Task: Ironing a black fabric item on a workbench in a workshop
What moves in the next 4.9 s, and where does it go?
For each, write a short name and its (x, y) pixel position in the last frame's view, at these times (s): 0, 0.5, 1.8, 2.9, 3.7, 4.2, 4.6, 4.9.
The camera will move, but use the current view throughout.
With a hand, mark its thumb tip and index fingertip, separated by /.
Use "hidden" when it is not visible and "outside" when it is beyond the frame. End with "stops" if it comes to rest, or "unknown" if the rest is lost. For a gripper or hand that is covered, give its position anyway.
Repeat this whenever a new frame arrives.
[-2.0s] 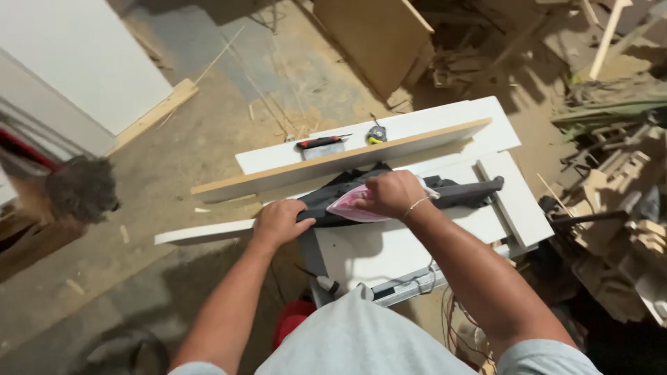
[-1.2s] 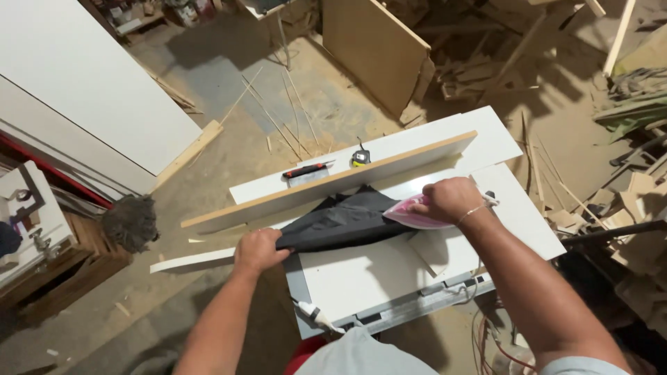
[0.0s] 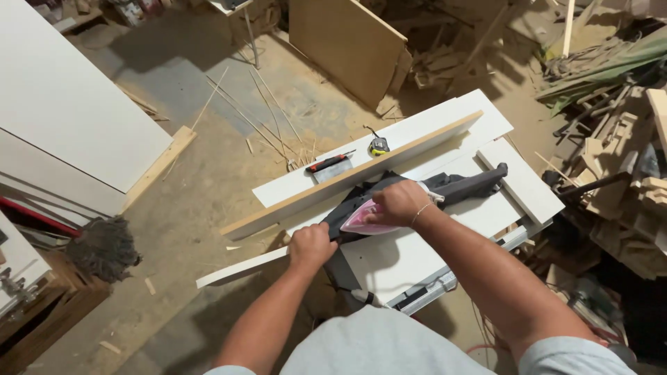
pink and white clothes iron: (379, 214) (415, 201) (414, 199) (410, 202) (455, 190) (373, 215) (399, 204) (432, 192)
black cloth: (360, 198) (371, 202) (367, 207) (363, 206) (389, 206) (359, 198) (359, 210) (376, 204)
long white board: (250, 268) (249, 266) (249, 266) (246, 267) (253, 266) (236, 269) stops
left hand: (334, 245)/(322, 236) (334, 245)/(322, 238) (335, 244)/(322, 238) (330, 245)/(319, 237) (336, 247)/(325, 237) (323, 244)/(317, 235) stops
right hand: (365, 221)/(383, 209) (398, 206)/(416, 198) (402, 202)/(419, 194) (401, 208)/(419, 198) (445, 192)/(463, 184) (358, 222)/(377, 210) (385, 209)/(402, 201) (430, 199)/(436, 185)

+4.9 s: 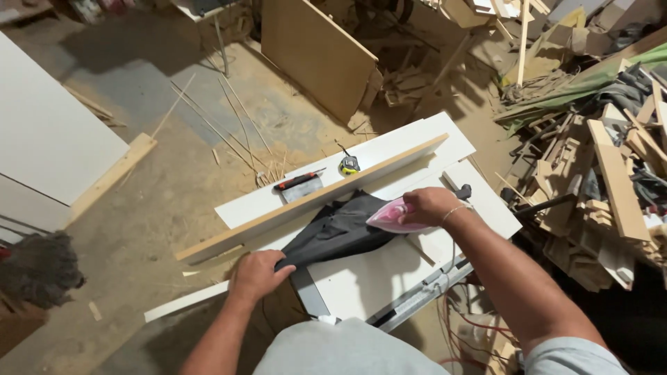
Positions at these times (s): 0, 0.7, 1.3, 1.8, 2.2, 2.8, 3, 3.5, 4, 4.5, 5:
pink and white clothes iron: (404, 215) (366, 230) (451, 200) (468, 192) (473, 191) (455, 197) (442, 203) (380, 222) (401, 219) (375, 228) (356, 232)
black cloth: (349, 226) (342, 216) (361, 225) (369, 222) (369, 222) (364, 224) (362, 223) (340, 224) (348, 227) (331, 228) (320, 227)
left hand: (291, 268)/(284, 259) (289, 267)/(279, 258) (287, 271)/(276, 263) stops
right hand: (403, 222)/(409, 208) (345, 233)/(367, 229) (437, 200)/(453, 195) (453, 190)/(466, 187) (459, 188)/(478, 190) (444, 201)/(461, 193) (432, 206)/(448, 198) (364, 227)/(383, 217) (393, 232)/(401, 214) (364, 239)/(378, 220) (347, 249)/(361, 227)

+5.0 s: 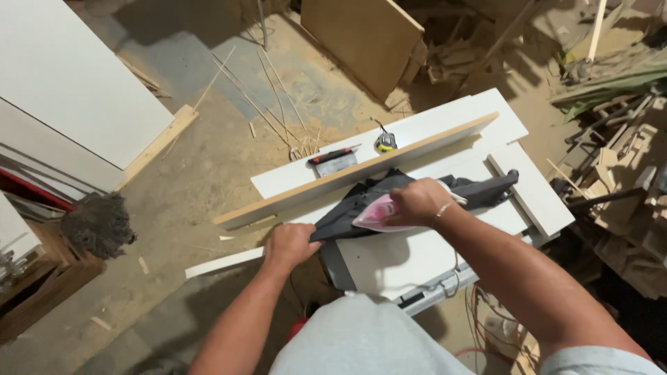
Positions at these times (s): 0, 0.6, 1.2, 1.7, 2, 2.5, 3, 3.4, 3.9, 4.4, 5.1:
pink and white clothes iron: (394, 210) (383, 214) (408, 210) (376, 216) (365, 218) (385, 216) (355, 223) (356, 223) (399, 210) (430, 200) (361, 221)
black cloth: (356, 203) (369, 194) (364, 208) (360, 198) (400, 185) (378, 190) (406, 190) (413, 191) (359, 208) (372, 212) (416, 195)
long white board: (231, 260) (230, 261) (230, 261) (230, 261) (228, 262) (225, 262) (223, 264) (224, 263) (224, 263) (224, 264) (216, 266)
left hand: (318, 246)/(310, 238) (322, 241)/(314, 233) (322, 243)/(315, 234) (318, 243)/(312, 233) (315, 243)/(310, 235) (310, 244)/(306, 234) (307, 246)/(303, 235) (306, 245)/(303, 235) (307, 245)/(303, 234) (305, 249)/(300, 233) (288, 253)/(281, 242)
right hand: (384, 227)/(400, 206) (373, 229)/(385, 208) (399, 221)/(414, 202) (362, 231)/(379, 210) (351, 236)/(367, 215) (373, 230)/(387, 209) (345, 239)/(359, 217) (343, 239)/(358, 217) (385, 223)/(400, 202) (422, 208)/(435, 190) (349, 234)/(364, 214)

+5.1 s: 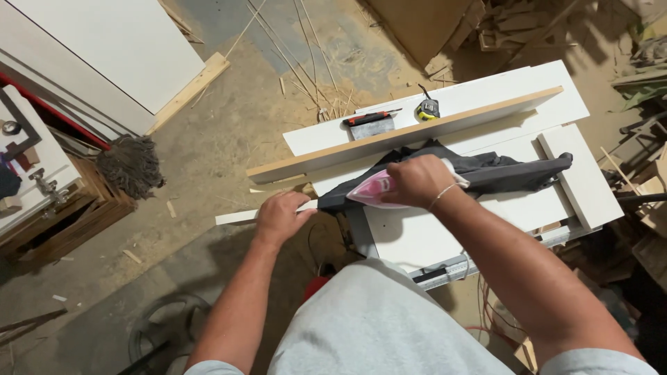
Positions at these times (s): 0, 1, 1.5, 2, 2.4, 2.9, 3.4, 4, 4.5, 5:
pink and white clothes iron: (394, 187) (377, 191) (378, 191) (380, 190) (380, 191) (379, 190) (379, 190) (392, 186) (421, 181) (450, 175)
black cloth: (453, 167) (453, 167) (453, 167) (453, 167) (453, 167) (453, 167) (453, 167) (453, 167) (405, 164) (470, 166)
long white board: (244, 217) (242, 216) (240, 217) (239, 217) (237, 216) (236, 216) (235, 216) (237, 216) (251, 214) (287, 208)
left hand: (314, 212)/(308, 201) (312, 211)/(307, 202) (310, 211)/(307, 202) (311, 211)/(307, 200) (312, 211)/(308, 200) (312, 211)/(307, 200) (311, 212)/(306, 201) (310, 211)/(306, 201) (346, 214)/(339, 183) (399, 187)/(405, 174)
right hand: (380, 200)/(398, 181) (358, 193)/(381, 184) (359, 192)/(381, 183) (358, 191)/(380, 183) (357, 191)/(379, 182) (358, 191)/(377, 182) (357, 191)/(378, 182) (370, 193)/(391, 184) (404, 182)/(424, 176) (406, 176)/(419, 169)

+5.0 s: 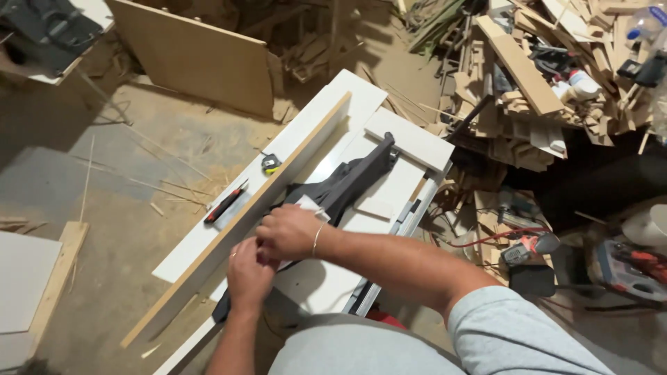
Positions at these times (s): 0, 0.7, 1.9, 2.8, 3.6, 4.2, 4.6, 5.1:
pink and white clothes iron: (294, 224) (292, 231) (278, 249) (284, 252) (286, 250) (291, 236) (293, 227) (321, 197)
short white panel: (411, 139) (410, 135) (418, 133) (367, 94) (357, 97) (353, 95) (356, 92) (361, 93)
left hand: (269, 257)/(266, 244) (281, 257)/(266, 240) (270, 276)/(253, 257) (273, 279)/(257, 259) (277, 277)/(259, 259) (280, 262)/(264, 242) (284, 250)/(271, 234) (310, 222)/(301, 203)
right hand: (260, 250)/(265, 238) (430, 126)/(441, 124) (435, 122)/(437, 121) (382, 83)/(389, 82) (369, 80)/(380, 80) (362, 89)/(368, 74) (368, 110)/(365, 76) (375, 85)/(380, 79)

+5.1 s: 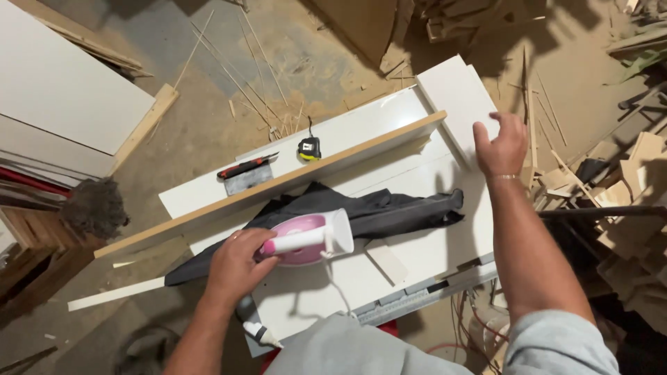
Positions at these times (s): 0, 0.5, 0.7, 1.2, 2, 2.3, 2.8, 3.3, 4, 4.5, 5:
pink and white clothes iron: (305, 239) (304, 245) (309, 249) (375, 247) (409, 241) (387, 242) (349, 262) (315, 275) (267, 281) (266, 281) (299, 272)
black cloth: (360, 214) (320, 211) (319, 212) (363, 208) (379, 213) (373, 215) (341, 231) (322, 238) (310, 267) (317, 263) (343, 240)
long white board: (125, 293) (125, 294) (128, 287) (179, 280) (194, 297) (188, 299) (157, 306) (146, 310) (114, 327) (120, 326) (139, 313)
left hand: (274, 261)/(276, 235) (279, 264)/(276, 242) (285, 268)/(281, 247) (352, 264)/(345, 246) (385, 258)/(383, 239) (327, 272)/(322, 248) (264, 281)/(261, 266) (257, 282)/(256, 270) (250, 299)/(239, 244) (246, 296)/(241, 244) (256, 283)/(257, 268)
right hand: (476, 124)/(489, 117) (388, 232)/(383, 221) (388, 237)/(380, 225) (446, 237)/(441, 223) (407, 272)/(401, 233) (397, 255)/(396, 237) (332, 278)/(354, 255) (294, 282)/(325, 269) (247, 289)/(279, 274) (246, 292)/(276, 275) (274, 277)/(312, 267)

